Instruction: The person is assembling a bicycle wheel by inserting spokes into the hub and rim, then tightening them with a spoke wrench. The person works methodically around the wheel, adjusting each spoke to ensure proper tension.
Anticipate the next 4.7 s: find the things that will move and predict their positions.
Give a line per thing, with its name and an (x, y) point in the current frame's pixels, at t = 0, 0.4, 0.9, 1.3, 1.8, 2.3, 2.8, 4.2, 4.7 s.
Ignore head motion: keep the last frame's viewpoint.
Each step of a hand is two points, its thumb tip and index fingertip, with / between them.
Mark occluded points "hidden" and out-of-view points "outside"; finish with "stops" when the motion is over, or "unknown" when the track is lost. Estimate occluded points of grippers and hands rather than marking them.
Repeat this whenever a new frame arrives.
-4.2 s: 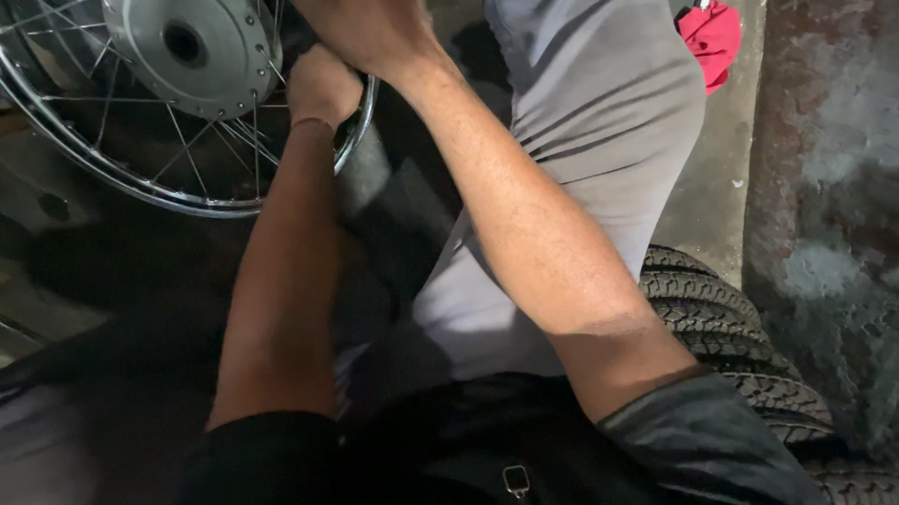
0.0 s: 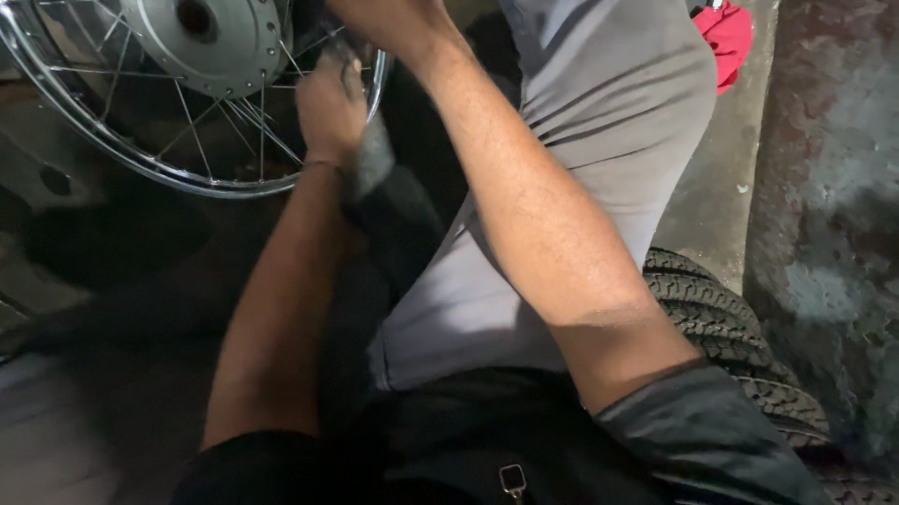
chrome spoked wheel with silver hub: (194, 28) (206, 36) (183, 17) (182, 20) (187, 12) (189, 18) (196, 15) (171, 5) (188, 18)
left hand: (353, 64)/(354, 66) (361, 61)/(355, 61) (340, 63)/(340, 60) outside (395, 84)/(370, 55) (393, 94)/(374, 76) (390, 102)/(385, 87) unknown

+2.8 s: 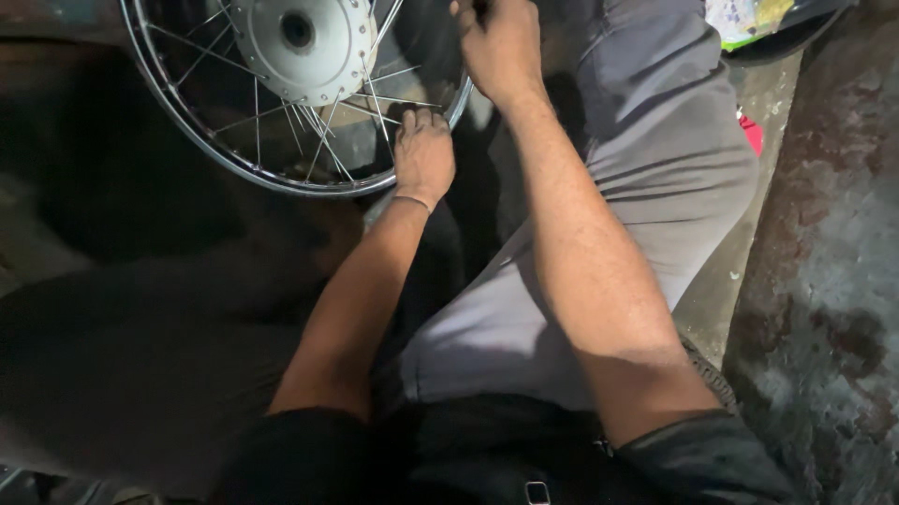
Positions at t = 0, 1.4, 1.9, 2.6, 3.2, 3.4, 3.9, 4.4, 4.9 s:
right hand: (460, 3)/(465, 0) outside outside unknown

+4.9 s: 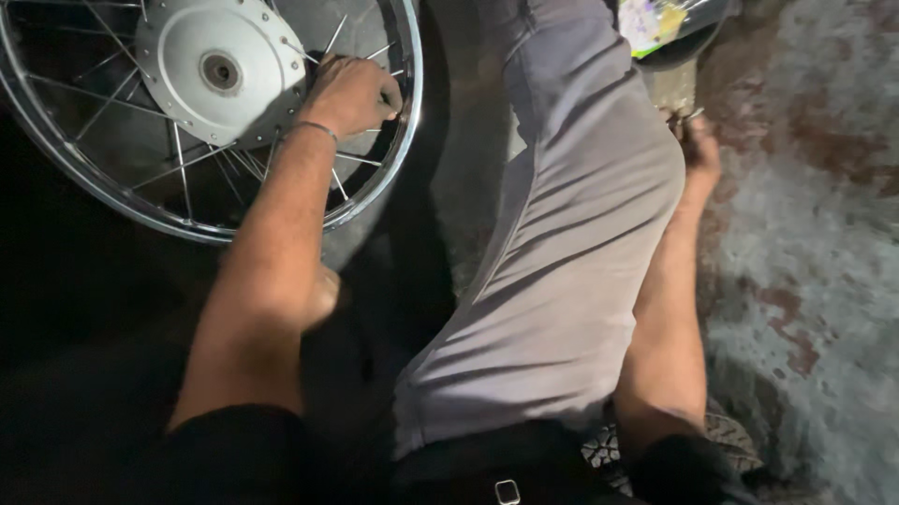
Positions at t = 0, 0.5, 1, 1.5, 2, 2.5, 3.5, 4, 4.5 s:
chrome spoked wheel with silver hub: (211, 67) (218, 58) (222, 68) (225, 69) (228, 70) (230, 72) (233, 74) (234, 74) (233, 54)
small metal spoke nipple: (694, 115) (445, 44) (428, 118) (427, 117) hidden hidden hidden hidden hidden
left hand: (386, 112)/(395, 109) (383, 91)/(390, 82) (402, 115)/(409, 106) (400, 116)/(408, 109) (401, 116)/(409, 108) (400, 111)/(409, 105) (406, 115)/(408, 105) (407, 114)/(409, 104) (409, 122)/(410, 99)
right hand: (690, 111)/(678, 107) (468, 52)/(460, 41) (418, 120)/(409, 110) (418, 118)/(411, 109) (421, 111)/(412, 103) (430, 111)/(415, 108) (431, 111)/(418, 112) (434, 112)/(422, 114) (420, 106)/(420, 102)

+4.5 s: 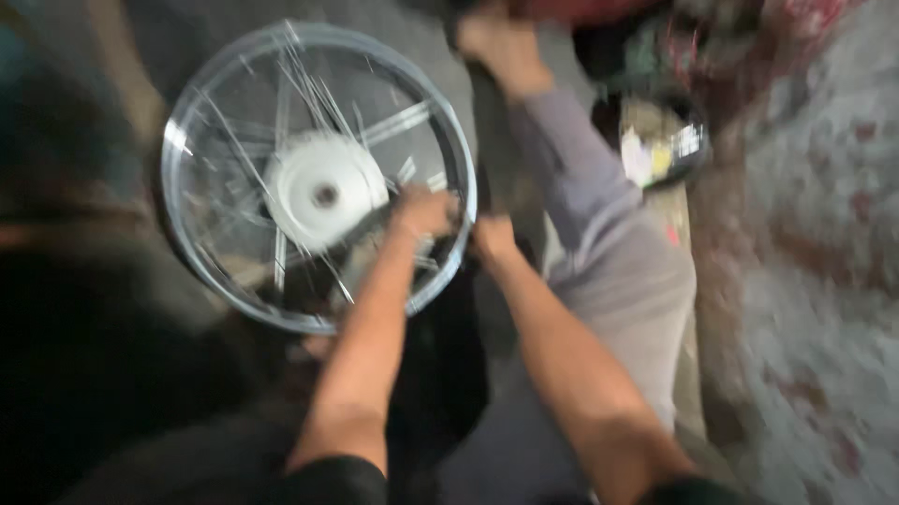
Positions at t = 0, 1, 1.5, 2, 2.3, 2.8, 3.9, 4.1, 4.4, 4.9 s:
right hand: (463, 221)/(463, 218) (453, 222)/(452, 225) (454, 226)/(452, 229) (451, 229)/(454, 232) (451, 229)/(455, 231) (453, 230)/(457, 233) (454, 240)/(451, 233) (455, 254)/(453, 230) (454, 223)/(454, 226) (456, 223)/(455, 226)

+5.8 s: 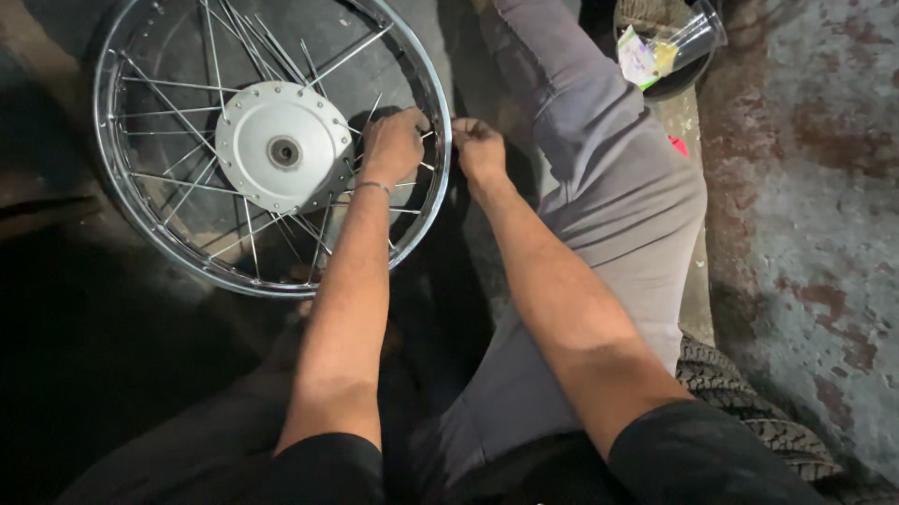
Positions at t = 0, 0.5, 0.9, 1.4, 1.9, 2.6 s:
left hand: (415, 127)/(427, 122) (415, 125)/(425, 114) (417, 133)/(426, 120) (422, 126)/(428, 120) (417, 114)/(419, 97) (402, 96)/(394, 76)
right hand: (451, 127)/(444, 122) (443, 108)/(437, 105) (440, 116)/(437, 112) (445, 118)/(440, 112) (464, 92)/(460, 95) (429, 121)/(433, 110)

